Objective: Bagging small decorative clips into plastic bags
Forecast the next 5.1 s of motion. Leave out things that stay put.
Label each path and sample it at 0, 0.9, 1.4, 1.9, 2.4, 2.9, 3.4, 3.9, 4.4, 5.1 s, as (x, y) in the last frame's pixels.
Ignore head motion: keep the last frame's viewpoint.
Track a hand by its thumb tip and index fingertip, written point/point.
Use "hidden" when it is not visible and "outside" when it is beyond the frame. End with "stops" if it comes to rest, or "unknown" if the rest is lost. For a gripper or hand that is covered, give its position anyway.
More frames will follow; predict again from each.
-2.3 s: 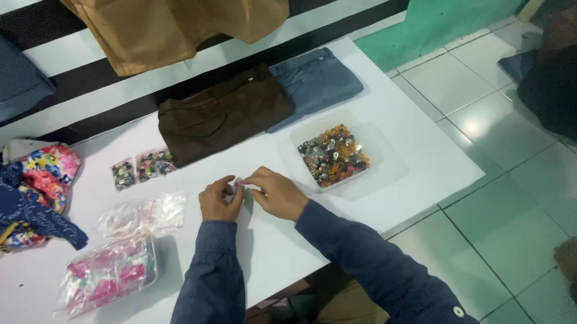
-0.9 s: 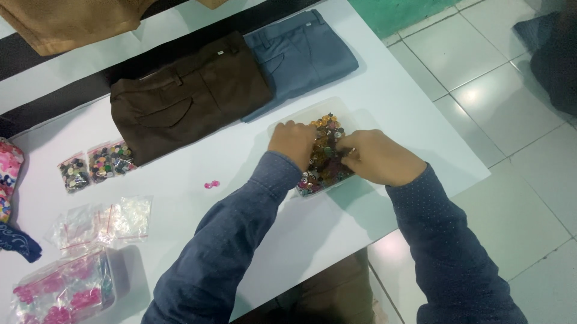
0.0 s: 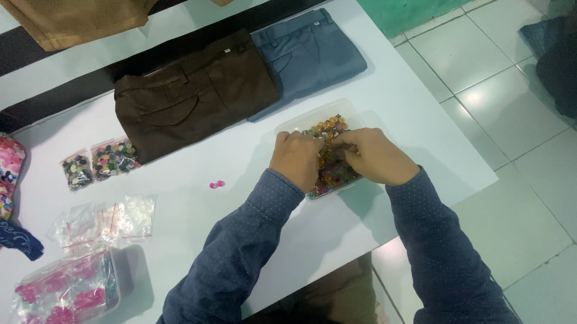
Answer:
small pink clip: hidden hidden hidden (260, 166) (222, 190) (223, 189) (225, 191) stops
left hand: (310, 159)/(317, 151) (307, 161)/(310, 157) (310, 156)/(314, 149) (251, 179)/(253, 169) (212, 201)/(209, 196) (210, 202)/(208, 197) (204, 199)/(204, 191) (210, 197)/(206, 188) (254, 193)/(256, 179) (326, 183)/(322, 184)
right hand: (345, 150)/(332, 144) (338, 164)/(335, 158) (325, 154)/(311, 147) (255, 174)/(243, 166) (215, 201)/(215, 193) (214, 203)/(215, 196) (217, 189)/(214, 186) (221, 196)/(217, 187) (278, 196)/(267, 184) (358, 173)/(341, 171)

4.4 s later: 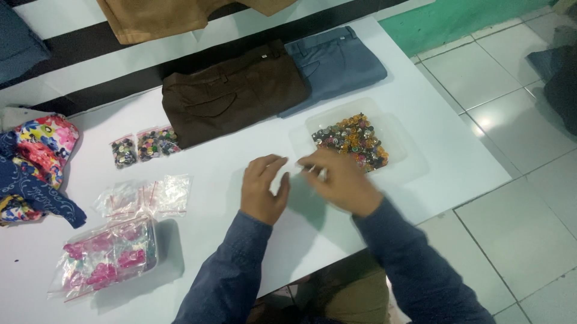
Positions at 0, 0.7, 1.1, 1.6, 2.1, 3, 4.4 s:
left hand: (283, 174)/(287, 160) (346, 173)/(342, 175) (351, 148)/(360, 130) (351, 151)/(350, 147) (338, 141)/(339, 142) (336, 130)/(342, 126) (328, 142)/(330, 140)
right hand: (307, 173)/(297, 163) (378, 160)/(361, 161) (380, 144)/(365, 136) (386, 141)/(373, 135) (385, 142)/(376, 138) (361, 132)/(351, 128) (358, 138)/(354, 135)

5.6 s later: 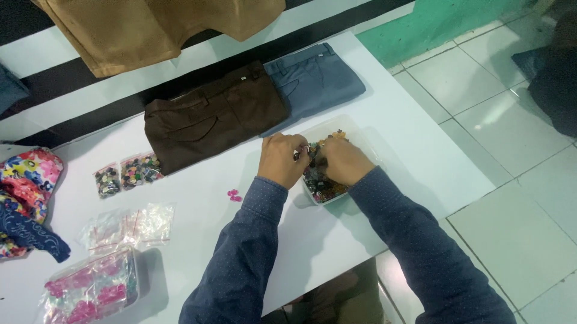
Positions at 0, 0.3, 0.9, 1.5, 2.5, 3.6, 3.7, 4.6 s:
small pink clip: hidden hidden hidden (303, 154) (233, 204) (231, 208) (232, 207) (238, 206)
left hand: (303, 153)/(306, 148) (302, 152)/(306, 148) (301, 154)/(306, 148) (302, 161)/(304, 154) (230, 212)/(230, 207) (225, 214)/(227, 208) (225, 215)/(226, 209) (336, 185)/(343, 171)
right hand: (328, 166)/(323, 157) (321, 161)/(319, 159) (321, 157)/(322, 161) (311, 161)/(302, 153) (233, 209)/(231, 205) (237, 208)/(235, 203) (240, 208)/(237, 203) (376, 166)/(364, 159)

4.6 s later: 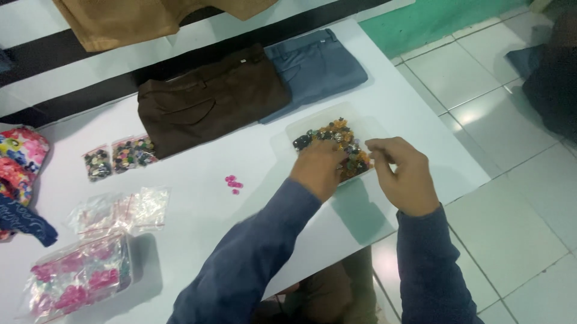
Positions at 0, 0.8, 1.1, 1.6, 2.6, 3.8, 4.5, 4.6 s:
small pink clip: hidden hidden hidden hidden hidden (277, 166) (239, 200) (237, 200)
left hand: (336, 173)/(343, 159) (316, 150)/(319, 146) (313, 157)/(310, 158) (309, 151)/(306, 146) (298, 139)/(301, 133) (272, 176)/(273, 168) (233, 208)/(233, 205) (233, 210)/(231, 206)
right hand: (379, 153)/(367, 145) (355, 144)/(335, 134) (354, 160)/(350, 161) (321, 147)/(326, 150) (303, 150)/(306, 147) (279, 171)/(271, 163) (236, 205)/(233, 202) (235, 205)/(233, 202)

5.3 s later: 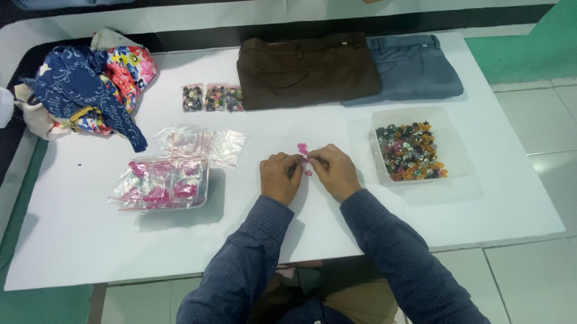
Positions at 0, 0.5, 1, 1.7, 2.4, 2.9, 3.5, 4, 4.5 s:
small clear zip bag: (227, 148) (227, 148) (227, 148) (225, 150) (272, 106) (285, 108) (291, 119) (292, 123) (292, 125)
left hand: (299, 165)/(300, 159) (293, 158)/(293, 145) (254, 172)/(241, 153) (233, 196)/(231, 178) (275, 120)/(274, 117) (299, 119)/(297, 122) (289, 126)/(284, 124) (290, 127)/(289, 104) (292, 124)/(290, 120)
right hand: (311, 159)/(307, 156) (311, 152)/(307, 145) (283, 165)/(281, 156) (233, 165)/(232, 165) (292, 124)/(288, 117) (293, 126)/(292, 122) (297, 124)/(293, 126) (298, 121)/(296, 123) (295, 125)/(291, 117)

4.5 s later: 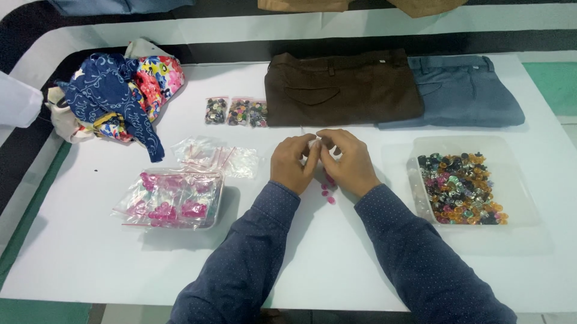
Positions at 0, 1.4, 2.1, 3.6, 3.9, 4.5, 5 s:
small clear zip bag: (317, 144) (321, 150) (322, 150) (314, 144) (322, 145) (306, 139) (307, 139)
left hand: (318, 143)/(316, 137) (325, 154)/(326, 128) (326, 153)/(327, 127) (323, 150)/(310, 124) (334, 157)/(321, 130) (320, 143)/(300, 120) (322, 146)/(304, 122)
right hand: (321, 144)/(318, 135) (321, 153)/(320, 157) (319, 152)/(322, 152) (337, 147)/(332, 141) (331, 142)/(329, 136) (328, 171)/(325, 160) (328, 181)/(324, 175)

